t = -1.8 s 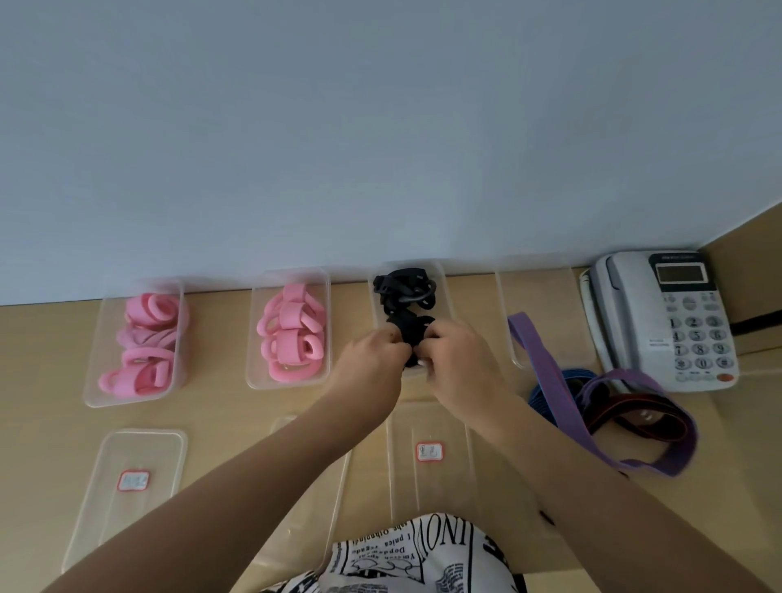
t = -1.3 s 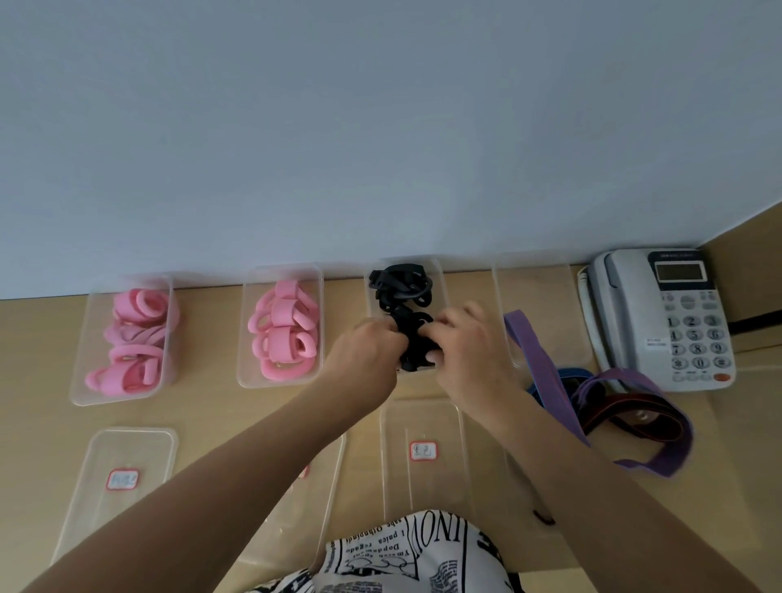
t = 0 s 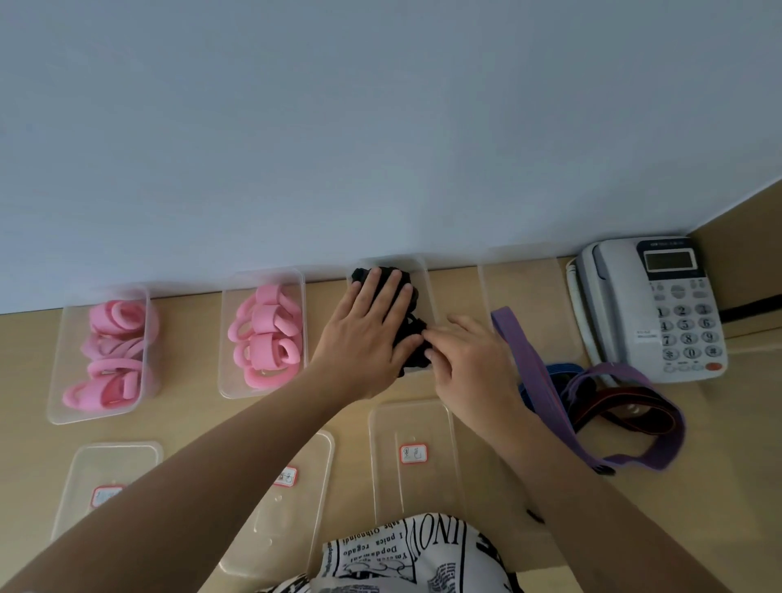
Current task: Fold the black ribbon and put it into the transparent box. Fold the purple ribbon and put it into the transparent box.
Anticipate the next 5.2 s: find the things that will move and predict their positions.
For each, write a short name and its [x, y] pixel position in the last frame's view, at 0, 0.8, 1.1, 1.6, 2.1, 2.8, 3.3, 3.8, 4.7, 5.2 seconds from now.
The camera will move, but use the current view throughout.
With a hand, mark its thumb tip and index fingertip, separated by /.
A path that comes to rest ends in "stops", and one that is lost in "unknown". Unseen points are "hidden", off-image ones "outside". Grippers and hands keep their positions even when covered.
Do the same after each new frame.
black ribbon: [413, 342] [400, 345] stops
purple striped ribbon with hooks: [574, 434] [552, 395] [571, 408] outside hidden hidden hidden hidden outside outside
red striped ribbon with hooks: [629, 410] [629, 410] [629, 410] [634, 457] outside outside hidden hidden outside outside
left hand: [415, 332]/[404, 284] [455, 342]/[453, 332] [495, 403]/[500, 397] [654, 513]/[657, 478] unknown
right hand: [437, 353]/[427, 340] [520, 401]/[551, 373] [551, 408]/[565, 397] outside unknown

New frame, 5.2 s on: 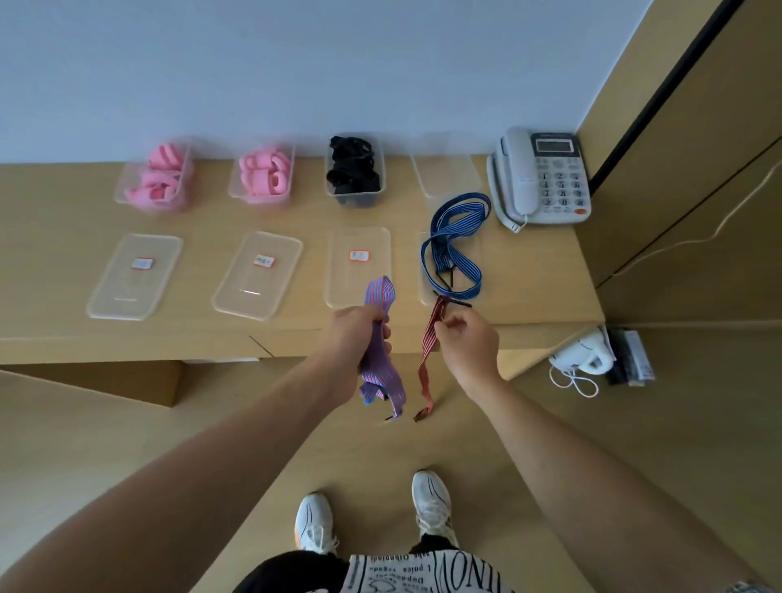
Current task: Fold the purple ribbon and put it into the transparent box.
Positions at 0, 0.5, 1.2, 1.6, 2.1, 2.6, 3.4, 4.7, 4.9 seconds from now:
purple striped ribbon with hooks: [379, 348] [367, 351] [418, 324] [424, 280] [450, 279] [445, 280] [368, 293] [375, 216] [380, 236]
red striped ribbon with hooks: [429, 348] [423, 354] [489, 285] [471, 293] [504, 299] [480, 300] [521, 298] [459, 223] [446, 253]
left hand: [381, 320]/[386, 322] [373, 320]/[373, 325] [479, 294]/[472, 288] [488, 195]/[472, 204] [518, 295]/[499, 295] [525, 204]/[521, 199] [447, 235]/[442, 249] [413, 166]/[407, 165] [416, 190]/[405, 192]
right hand: [438, 325]/[442, 326] [428, 323]/[432, 327] [529, 208]/[521, 213] [460, 303]/[449, 311] [569, 203]/[568, 213] [433, 353]/[438, 345] [515, 262]/[503, 264] [474, 216]/[471, 219] [462, 256]/[464, 247]

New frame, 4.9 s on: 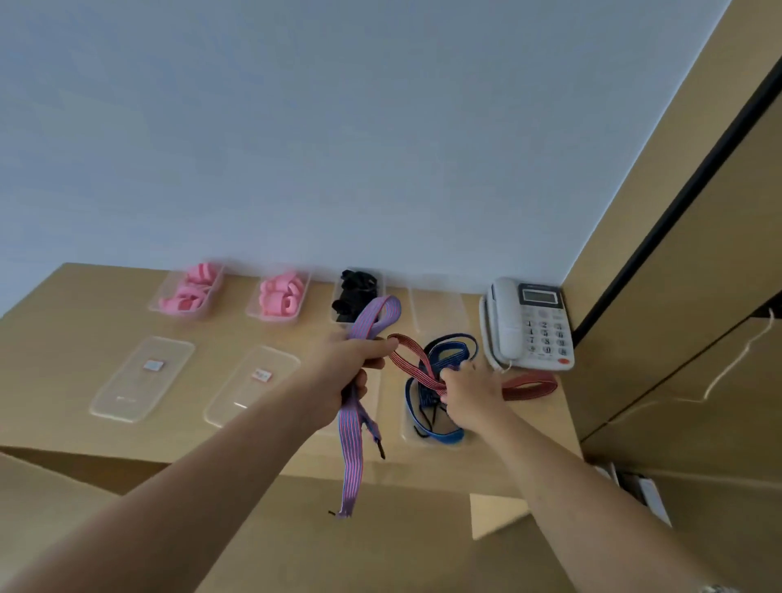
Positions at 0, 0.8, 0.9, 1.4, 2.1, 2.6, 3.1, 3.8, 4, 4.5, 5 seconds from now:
purple striped ribbon with hooks: [353, 391] [285, 403] [227, 440] outside outside outside outside outside outside [371, 402] [420, 338]
red striped ribbon with hooks: [437, 381] [446, 413] stops
left hand: [394, 347]/[385, 347] [323, 282]/[334, 313] [300, 278]/[313, 315] [154, 408]/[213, 423] outside outside outside outside outside [292, 424]/[376, 493] [448, 383]/[470, 372]
right hand: [444, 397]/[448, 387] [324, 420]/[310, 413] [281, 424]/[277, 414] [187, 434]/[170, 464] outside outside outside outside [159, 559]/outside [366, 438]/[342, 430] [533, 351]/[475, 328]

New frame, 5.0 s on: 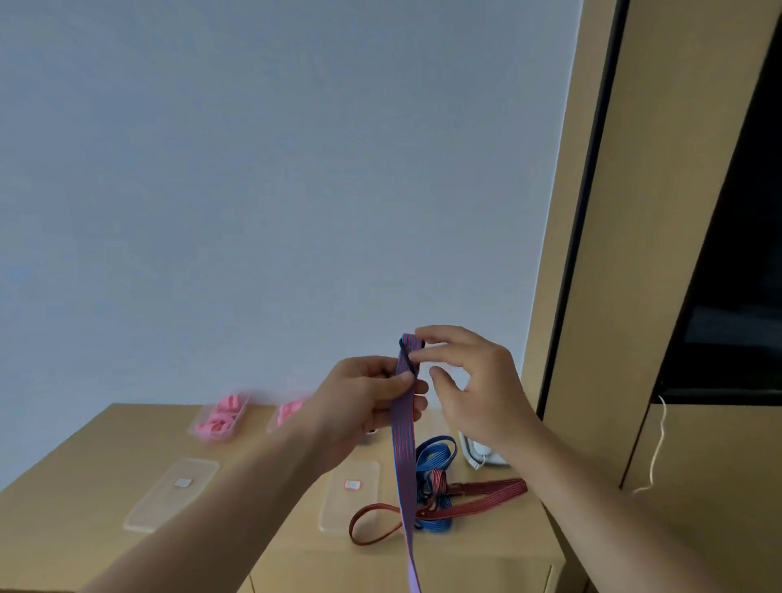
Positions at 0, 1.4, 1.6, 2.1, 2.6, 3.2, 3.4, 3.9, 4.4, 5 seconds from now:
purple striped ribbon with hooks: [404, 416] [397, 413] [394, 405] [396, 412] [401, 412] [400, 441] [399, 433] [402, 421] [401, 434] [397, 449]
left hand: [407, 381]/[417, 381] [355, 388]/[377, 381] [352, 390]/[368, 375] [357, 401]/[360, 397] [354, 396]/[378, 432] [361, 422]/[380, 420] [360, 420]/[371, 410] [366, 412]/[372, 403] [363, 419]/[381, 433] [362, 431]/[383, 420]
right hand: [435, 363]/[410, 348] [396, 391]/[364, 377] [373, 388]/[358, 372] [359, 413]/[356, 387] [367, 410]/[365, 390] [392, 429]/[371, 424] [379, 422]/[370, 400] [368, 426]/[368, 405] [371, 431]/[364, 406] [398, 439]/[364, 436]

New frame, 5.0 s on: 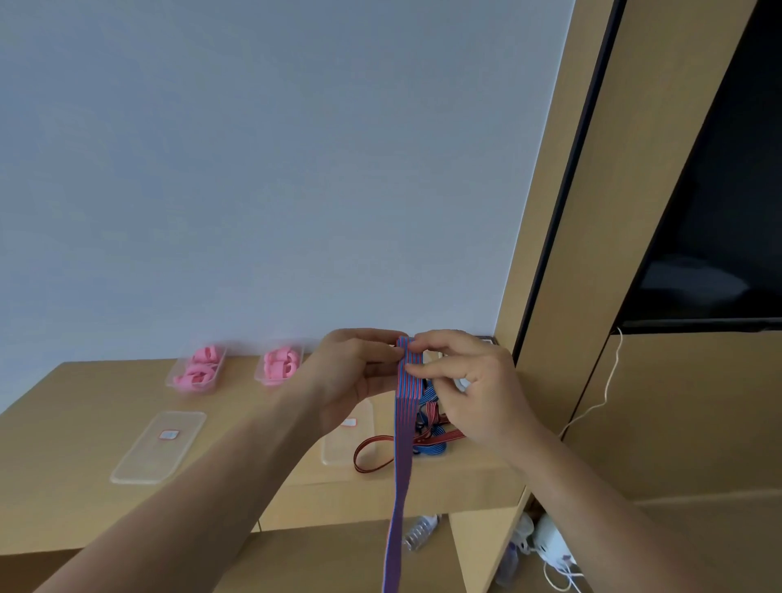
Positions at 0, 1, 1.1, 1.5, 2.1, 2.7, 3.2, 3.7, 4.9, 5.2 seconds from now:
purple striped ribbon with hooks: [408, 381] [413, 349] [415, 352] [415, 369] [401, 369] [413, 371] [404, 403] [407, 386] [414, 406] [417, 416]
left hand: [399, 359]/[417, 348] [399, 331]/[419, 354] [393, 330]/[419, 356] [396, 333]/[415, 342] [393, 354]/[398, 327] [399, 339]/[417, 380] [401, 371]/[422, 376] [404, 367]/[402, 336] [410, 364]/[425, 382] [412, 380]/[427, 379]
right hand: [437, 364]/[408, 362] [414, 347]/[412, 324] [414, 351]/[414, 326] [415, 361]/[415, 342] [406, 367]/[401, 343] [409, 368]/[416, 339] [410, 400]/[408, 378] [413, 387]/[413, 358] [424, 399]/[414, 371] [436, 394]/[417, 380]

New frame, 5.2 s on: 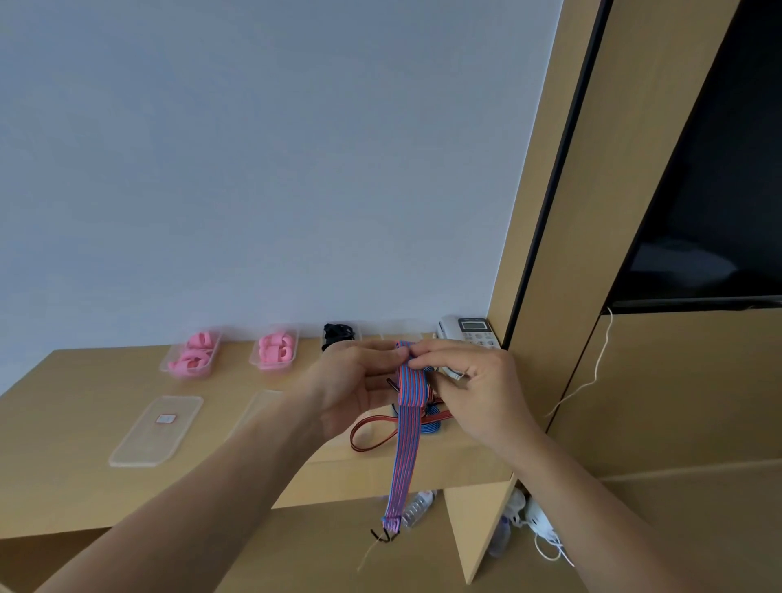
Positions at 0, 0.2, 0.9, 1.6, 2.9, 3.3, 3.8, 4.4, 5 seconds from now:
purple striped ribbon with hooks: [412, 391] [405, 376] [417, 352] [416, 375] [417, 361] [409, 378] [400, 378] [411, 373] [400, 402]
left hand: [407, 357]/[421, 356] [400, 354]/[405, 342] [398, 318]/[423, 364] [412, 326]/[424, 346] [400, 329]/[417, 371] [399, 341]/[418, 357] [394, 357]/[399, 335] [393, 357]/[415, 394] [394, 374]/[405, 396]
right hand: [430, 370]/[412, 356] [433, 359]/[426, 332] [421, 342]/[420, 327] [419, 372]/[415, 339] [416, 358]/[420, 322] [408, 381]/[410, 339] [405, 365]/[412, 337] [408, 383]/[415, 347] [397, 413]/[400, 381]

